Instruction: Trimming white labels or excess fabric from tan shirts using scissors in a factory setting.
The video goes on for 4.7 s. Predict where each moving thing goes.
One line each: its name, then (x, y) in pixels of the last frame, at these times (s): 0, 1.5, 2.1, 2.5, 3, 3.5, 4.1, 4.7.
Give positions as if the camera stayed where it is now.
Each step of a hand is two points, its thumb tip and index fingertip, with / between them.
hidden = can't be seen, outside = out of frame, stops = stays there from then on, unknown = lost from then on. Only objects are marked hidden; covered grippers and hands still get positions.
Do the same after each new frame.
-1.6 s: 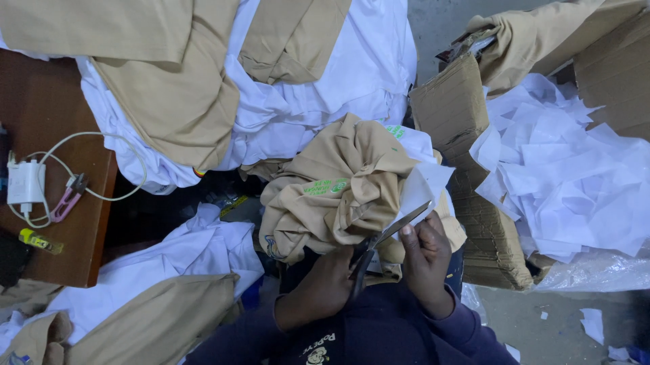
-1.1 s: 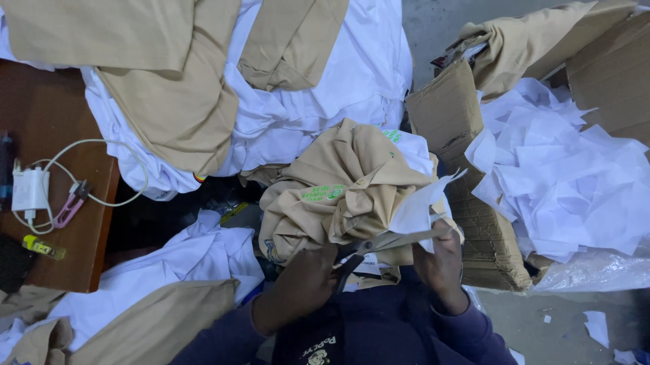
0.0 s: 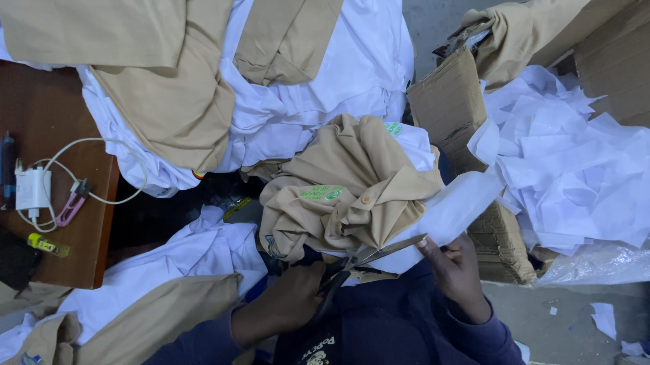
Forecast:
black-handled scissors: (351, 262) (345, 261) (339, 273) (344, 270) (355, 265) (366, 170) (323, 172) (383, 212)
tan shirt with green logo: (345, 193) (352, 195) (354, 196) (357, 194) (358, 193) (380, 199) (372, 209) (343, 212)
white backing fabric piece: (439, 221) (410, 268) (396, 271) (396, 281) (399, 285) (567, 199) hidden hidden
left hand: (339, 289)/(329, 280) (307, 269)/(314, 250) (300, 303)/(300, 295) (307, 301)/(305, 304) (336, 287)/(328, 279) (352, 199)/(339, 196) (349, 207)/(336, 201) (395, 259)/(395, 227)
right hand: (421, 238)/(424, 252) (405, 250)/(411, 258) (401, 268)/(403, 269) (398, 269)/(417, 275) (392, 275)/(423, 286) (574, 190)/(587, 201) (362, 229)/(366, 225) (409, 214)/(388, 234)

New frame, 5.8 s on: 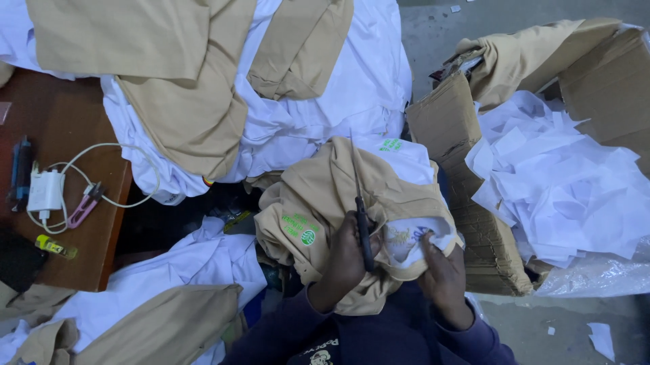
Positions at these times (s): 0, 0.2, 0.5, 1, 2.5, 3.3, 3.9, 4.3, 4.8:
black-handled scissors: (361, 206) (332, 189) (323, 182) (304, 167) (368, 182) (368, 255) (365, 247) (363, 245) (361, 244)
tan shirt with green logo: (337, 218) (337, 222) (328, 216) (345, 220) (340, 213) (342, 207) (332, 205) stops
white backing fabric piece: (414, 238) (388, 257) (414, 187) (374, 224) (414, 188) (430, 186) (420, 199) (405, 211) (407, 210)
left hand: (371, 233)/(368, 229) (360, 213)/(357, 210) (386, 217)/(379, 199) (338, 210)/(341, 192) (383, 216)/(384, 209) (358, 291)/(354, 283) (361, 276)/(353, 267) (364, 273)/(352, 266) (349, 278)/(343, 268)
right hand: (411, 255)/(416, 234) (419, 234)/(398, 211) (419, 221)/(424, 179) (389, 255)/(392, 216) (428, 210)/(412, 195) (427, 214)/(421, 192) (405, 234)/(395, 213) (397, 242)/(382, 228) (410, 227)/(403, 214)

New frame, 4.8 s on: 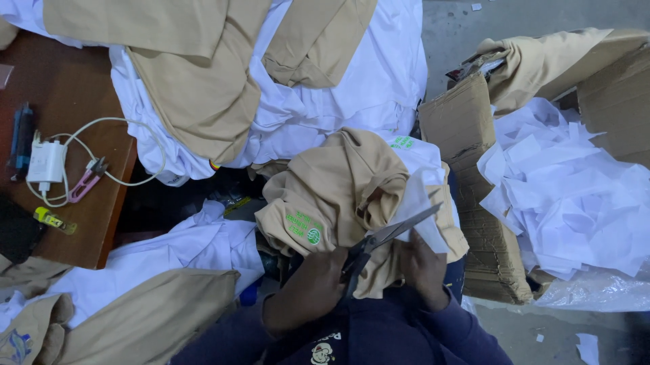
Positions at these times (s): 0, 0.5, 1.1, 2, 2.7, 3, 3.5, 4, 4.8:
black-handled scissors: (369, 243) (355, 250) (352, 256) (357, 257) (343, 269) (336, 246) (360, 191) (369, 183) (355, 189)
white backing fabric piece: (418, 213) (429, 230) (427, 236) (410, 259) (413, 244) (449, 250) (411, 246) (383, 303) (436, 227)
left hand: (354, 277)/(349, 266) (332, 275)/(328, 270) (344, 290)/(343, 263) (345, 290)/(337, 278) (314, 275)/(310, 273) (329, 279)/(328, 262) (382, 228)/(373, 225) (382, 214)/(378, 208) (366, 229)/(351, 225)
right hand: (420, 230)/(413, 216) (403, 245)/(408, 224) (410, 260)/(406, 242) (382, 274)/(379, 257) (406, 254)/(397, 234) (443, 248)/(442, 234) (406, 253)/(413, 236) (368, 294)/(365, 264) (430, 227)/(425, 227)

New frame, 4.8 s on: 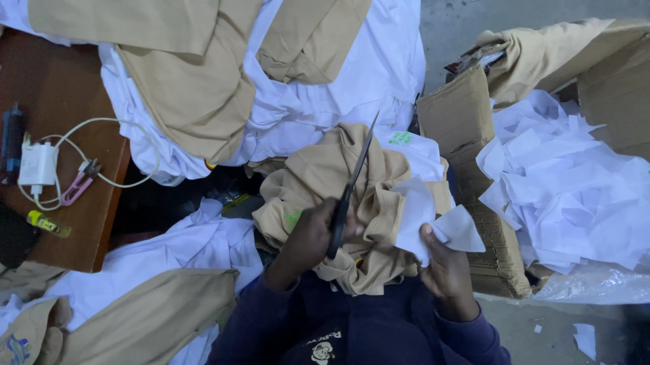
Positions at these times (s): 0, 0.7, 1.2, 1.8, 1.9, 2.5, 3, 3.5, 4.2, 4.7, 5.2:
black-handled scissors: (349, 189) (337, 277) (343, 275) (347, 274) (349, 273) (332, 270) (328, 281) (325, 224) (382, 218) (375, 206) (341, 282)
white backing fabric piece: (432, 225) (436, 229) (407, 249) (393, 268) (396, 268) (414, 265) (389, 281) (369, 270) (387, 279) (407, 256) (422, 246)
left hand: (361, 229)/(346, 224) (324, 310)/(320, 298) (332, 308)/(326, 295) (341, 304)/(331, 296) (345, 303)/(336, 296) (292, 290)/(304, 273) (283, 296)/(293, 278) (322, 272)/(312, 255) (390, 251)/(378, 237) (381, 242)/(369, 230) (318, 316)/(310, 314)
right hand: (425, 224)/(421, 225) (417, 246)/(417, 229) (398, 254)/(397, 257) (387, 269)/(392, 273) (385, 272)/(386, 268) (404, 275)/(406, 238) (372, 269)/(387, 274) (364, 259)/(363, 258) (395, 246)/(383, 236) (411, 251)/(399, 260) (426, 233)/(414, 213)

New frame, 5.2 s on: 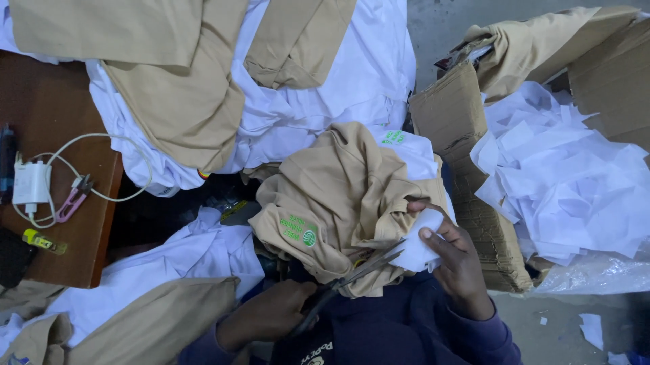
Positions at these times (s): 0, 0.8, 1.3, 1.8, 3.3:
black-handled scissors: (340, 283) (343, 281) (323, 217) (343, 206) (357, 199)
white backing fabric piece: (419, 243) (380, 263) (443, 238) hidden hidden
left hand: (318, 318)/(310, 316) (315, 311)/(312, 304) (326, 260)/(328, 253) (347, 223)/(336, 214) (377, 227)/(371, 212)
right hand: (423, 230)/(410, 211) (381, 268)/(377, 266) (453, 240)/(446, 223) (458, 224)/(478, 190) (411, 208)/(392, 205)

